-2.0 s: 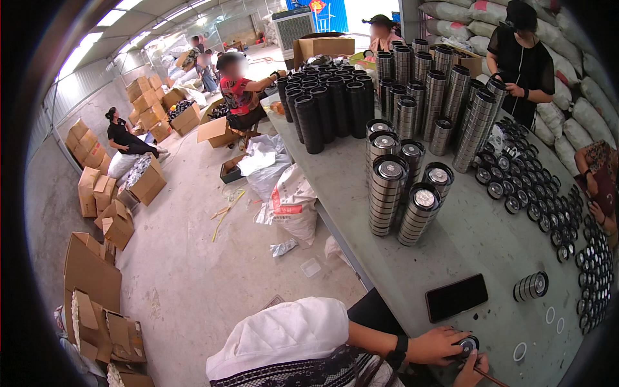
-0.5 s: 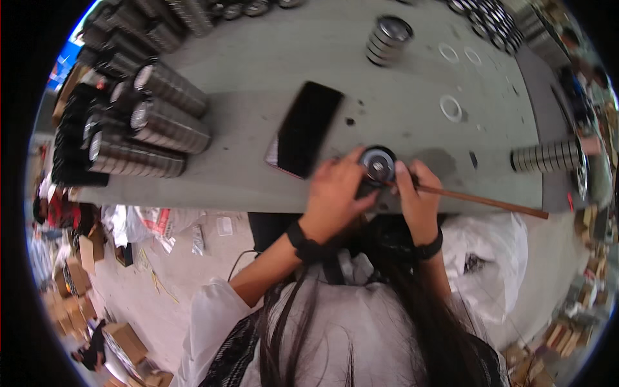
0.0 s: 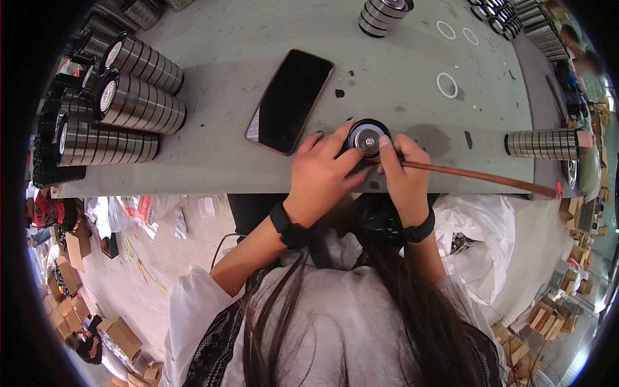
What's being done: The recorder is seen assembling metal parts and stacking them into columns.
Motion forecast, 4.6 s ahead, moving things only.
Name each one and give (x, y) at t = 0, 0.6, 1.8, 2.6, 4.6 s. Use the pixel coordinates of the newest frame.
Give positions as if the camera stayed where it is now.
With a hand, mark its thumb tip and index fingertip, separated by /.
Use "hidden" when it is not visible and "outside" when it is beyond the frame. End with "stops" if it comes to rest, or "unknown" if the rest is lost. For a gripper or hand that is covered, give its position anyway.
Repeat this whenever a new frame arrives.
thin wooden stick: (464, 174) (473, 117) (469, 141) (472, 130) (454, 95)
left hand: (359, 170)/(354, 153) (365, 168)/(356, 153) (366, 166)/(352, 124) (365, 166)/(356, 131) (369, 169)/(358, 146)
right hand: (382, 140)/(389, 158) (395, 123)/(403, 143) (357, 123)/(374, 132) (372, 135)/(380, 144) (391, 121)/(404, 141)

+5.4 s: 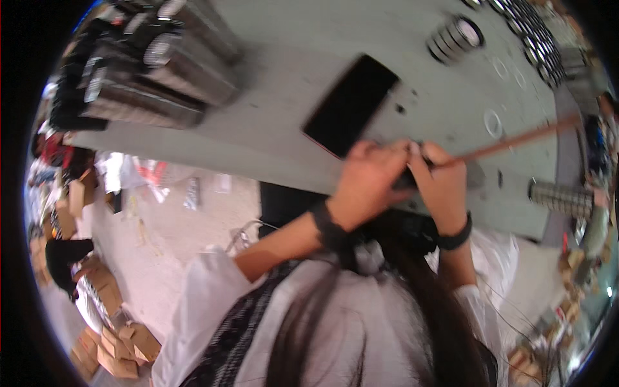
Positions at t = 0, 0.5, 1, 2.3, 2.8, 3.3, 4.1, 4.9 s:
thin wooden stick: (503, 145) (502, 144) (451, 132) (508, 176) (510, 178) (507, 186) (500, 183) (504, 194)
round black and steel lid: (410, 166) (420, 171) (397, 173) (378, 123) (166, 47) (158, 50) stops
round black and steel lid: (468, 33) (468, 33) (468, 33) (468, 33) (468, 33) (468, 33) (466, 38) (454, 155)
left hand: (404, 191)/(407, 155) (414, 190)/(412, 154) (400, 194)/(395, 162) (373, 165)/(345, 121) (177, 77)/(154, 60) (452, 74)/(451, 21) (463, 67)/(451, 24) (456, 62)/(442, 17)
right hand: (414, 152)/(422, 162) (449, 143)/(452, 147) (398, 148)/(405, 156) (486, 139)/(478, 149) (484, 139)/(477, 152) (489, 137)/(478, 148) (483, 137)/(471, 150) (497, 148)/(484, 155)

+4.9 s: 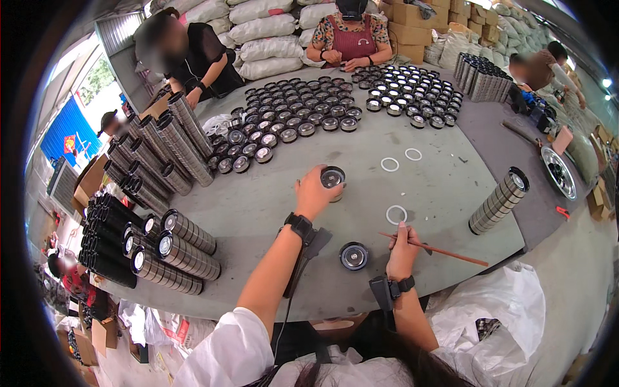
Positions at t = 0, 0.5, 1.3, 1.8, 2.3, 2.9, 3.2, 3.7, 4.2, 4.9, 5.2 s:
round black and steel lid: (332, 177) (327, 213) (324, 252) stops
round black and steel lid: hidden (333, 182) (334, 182) (329, 179) (315, 218) (327, 225) stops
left hand: (341, 187)/(316, 161) (336, 220)/(319, 194) (339, 198)/(325, 176) (336, 190)/(325, 174) (321, 231)/(315, 211) (332, 246)/(327, 221) (342, 271)/(334, 236) stops

